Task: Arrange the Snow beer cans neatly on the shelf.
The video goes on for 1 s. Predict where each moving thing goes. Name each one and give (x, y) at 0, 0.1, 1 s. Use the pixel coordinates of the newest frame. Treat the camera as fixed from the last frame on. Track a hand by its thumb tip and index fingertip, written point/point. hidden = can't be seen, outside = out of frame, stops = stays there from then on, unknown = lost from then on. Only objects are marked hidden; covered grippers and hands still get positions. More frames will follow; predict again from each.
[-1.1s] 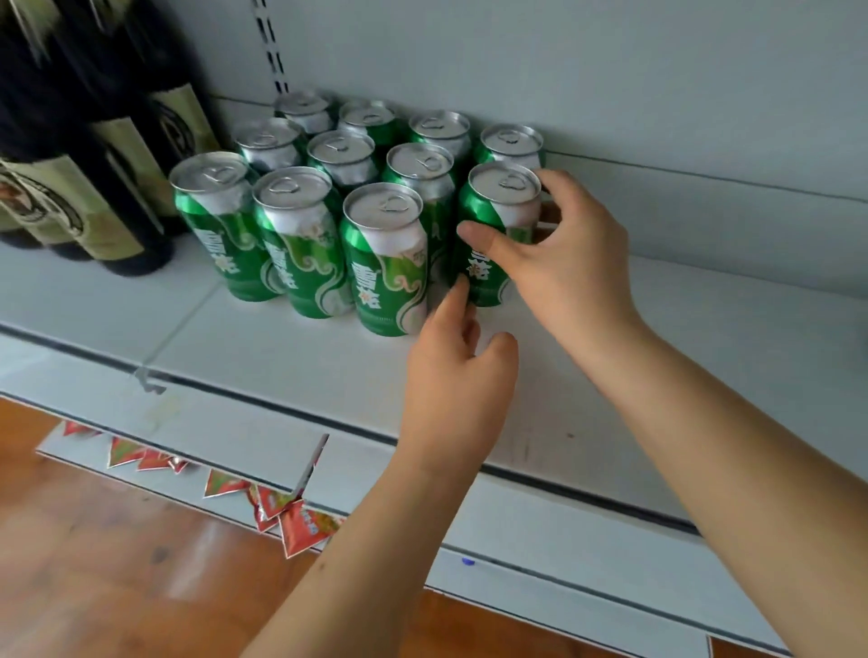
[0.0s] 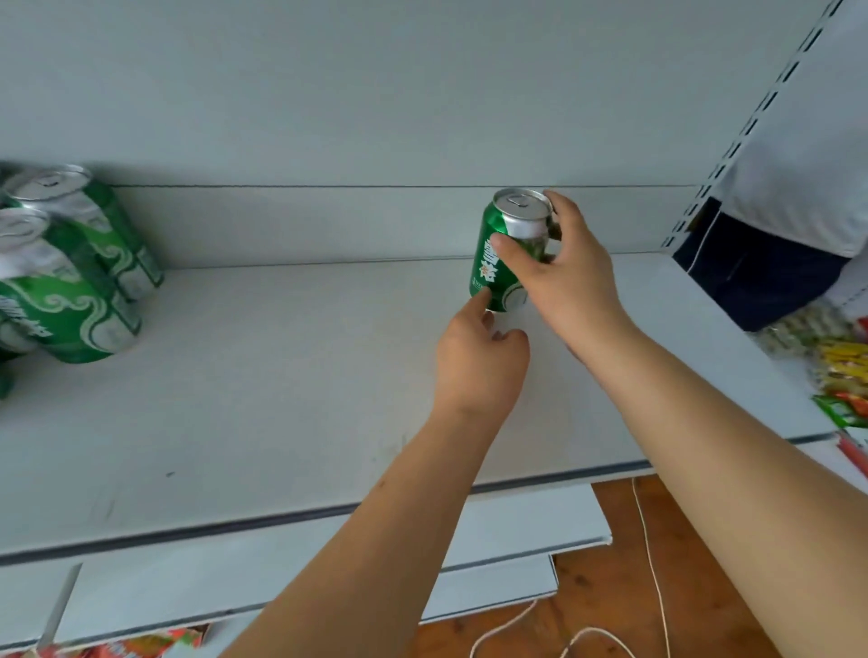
green Snow beer can: (510, 250) (503, 252) outside
left hand: (503, 338)/(515, 294) (498, 335)/(505, 280) outside
right hand: (493, 238)/(534, 196) (484, 241)/(520, 206) outside

